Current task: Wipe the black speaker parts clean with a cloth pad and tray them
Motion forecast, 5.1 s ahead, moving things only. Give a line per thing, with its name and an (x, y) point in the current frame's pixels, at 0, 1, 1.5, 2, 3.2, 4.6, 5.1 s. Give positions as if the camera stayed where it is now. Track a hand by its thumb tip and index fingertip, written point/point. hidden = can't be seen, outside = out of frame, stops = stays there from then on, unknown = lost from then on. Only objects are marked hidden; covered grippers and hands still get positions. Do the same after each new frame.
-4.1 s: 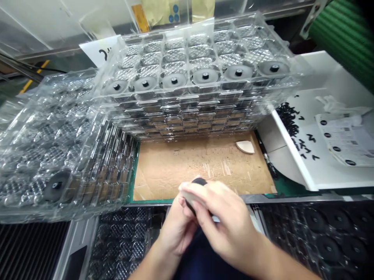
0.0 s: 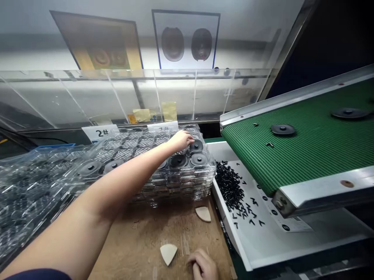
black oval speaker part: (283, 130) (283, 130) (283, 130) (283, 130) (283, 130) (217, 196) outside
left hand: (194, 140)/(193, 139) (131, 229)/(132, 226) (130, 235)/(131, 230) (131, 234)/(132, 230) (133, 237)/(135, 233) (146, 252)/(152, 246) unknown

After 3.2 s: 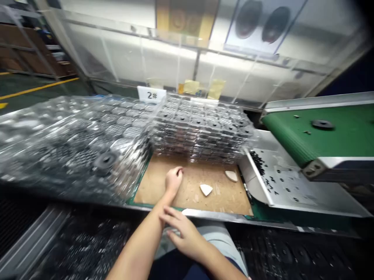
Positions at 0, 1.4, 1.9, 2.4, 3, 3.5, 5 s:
black oval speaker part: (323, 124) (260, 155) (220, 195) (216, 206) (191, 189) (193, 187) (199, 188)
white triangular cloth pad: (206, 190) (206, 190) (206, 190) (206, 190) (202, 191) (201, 184) (200, 167)
left hand: (184, 170)/(183, 170) (193, 180)/(197, 178) unknown
right hand: (168, 233)/(158, 218) (260, 155)/(251, 141) (227, 192)/(216, 184) (224, 194)/(207, 191) (205, 189)/(202, 186) (202, 176)/(194, 174) (208, 165)/(200, 163)

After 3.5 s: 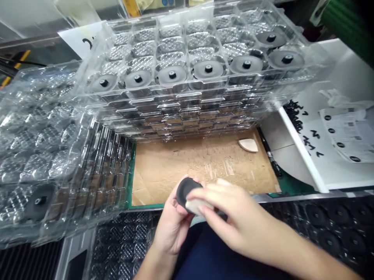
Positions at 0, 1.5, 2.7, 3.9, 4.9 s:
black oval speaker part: (189, 194) (197, 204) (197, 185) (200, 199) (181, 176)
white triangular cloth pad: (197, 206) (190, 176) (216, 173) (212, 208) (217, 183)
left hand: (191, 202)/(192, 179) (190, 213)/(200, 183) (191, 193)/(191, 170) (204, 209)/(195, 179) (172, 177)/(174, 164)
right hand: (193, 205)/(178, 200) (202, 180)/(185, 179) (216, 181)/(209, 171) (218, 212)/(204, 212) (216, 180)/(209, 179)

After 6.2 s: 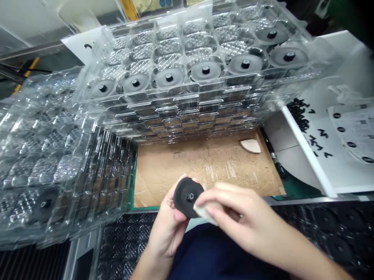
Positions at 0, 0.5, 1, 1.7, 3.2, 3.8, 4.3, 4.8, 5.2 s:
black oval speaker part: (189, 198) (189, 192) (186, 188) (188, 186) (199, 205) (194, 191) (195, 208) stops
white triangular cloth pad: (205, 212) (194, 216) (216, 189) (224, 184) (200, 177) (219, 182) (186, 189) (184, 213) (220, 208)
left hand: (183, 213)/(186, 178) (189, 198)/(182, 168) (179, 197)/(182, 171) (184, 196)/(185, 169) (190, 218)/(207, 186) (182, 195)/(195, 177) (198, 207)/(199, 180) unknown
right hand: (204, 208)/(192, 212) (206, 210)/(188, 208) (215, 186)/(209, 187) (223, 186)/(217, 185) (210, 178)/(193, 177) (221, 184)/(216, 178) (192, 202)/(180, 198) (202, 208)/(184, 213) (219, 199)/(211, 197)

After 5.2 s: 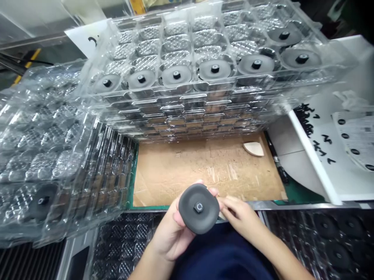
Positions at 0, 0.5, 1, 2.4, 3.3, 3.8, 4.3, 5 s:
black oval speaker part: (199, 208) (211, 217) (209, 206) (206, 218) (226, 231) (200, 205) (196, 199) (194, 204)
white triangular cloth pad: (223, 210) (214, 200) hidden hidden hidden (236, 231) (196, 205) (186, 209)
left hand: (184, 213)/(203, 185) (207, 219)/(219, 192) (198, 219)/(208, 184) (199, 225)/(206, 188) (217, 238)/(227, 198) (189, 218)/(200, 187) (201, 218)/(187, 181) (192, 220)/(187, 183)
right hand: (222, 200)/(214, 198) (220, 205)/(197, 211) (217, 206)/(193, 204) (215, 203)/(195, 211) (223, 216)/(203, 227) (236, 218)/(225, 217) (206, 209)/(192, 196) (202, 214)/(187, 197)

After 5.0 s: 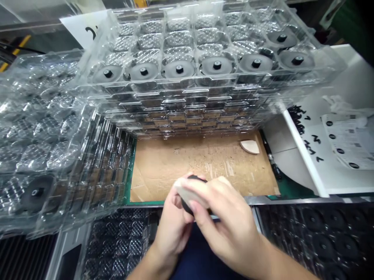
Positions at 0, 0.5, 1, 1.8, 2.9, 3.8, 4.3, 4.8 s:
black oval speaker part: (195, 194) (195, 202) (195, 218) (196, 200) (217, 219) (230, 241) (216, 218) (217, 214)
white triangular cloth pad: (189, 196) (212, 206) (208, 193) (202, 177) (218, 173) stops
left hand: (193, 208)/(188, 176) (185, 219)/(196, 182) (196, 215)/(205, 197) (185, 207)/(198, 186) (220, 239)/(200, 178) (242, 279)/(224, 192) (222, 233)/(205, 195) (217, 215)/(227, 207)
right hand: (204, 201)/(189, 186) (219, 206)/(202, 200) (196, 207)/(176, 210) (211, 177)/(198, 176) (226, 222)/(216, 218) (239, 255)/(243, 260) (235, 225)/(233, 220) (228, 213)/(231, 215)

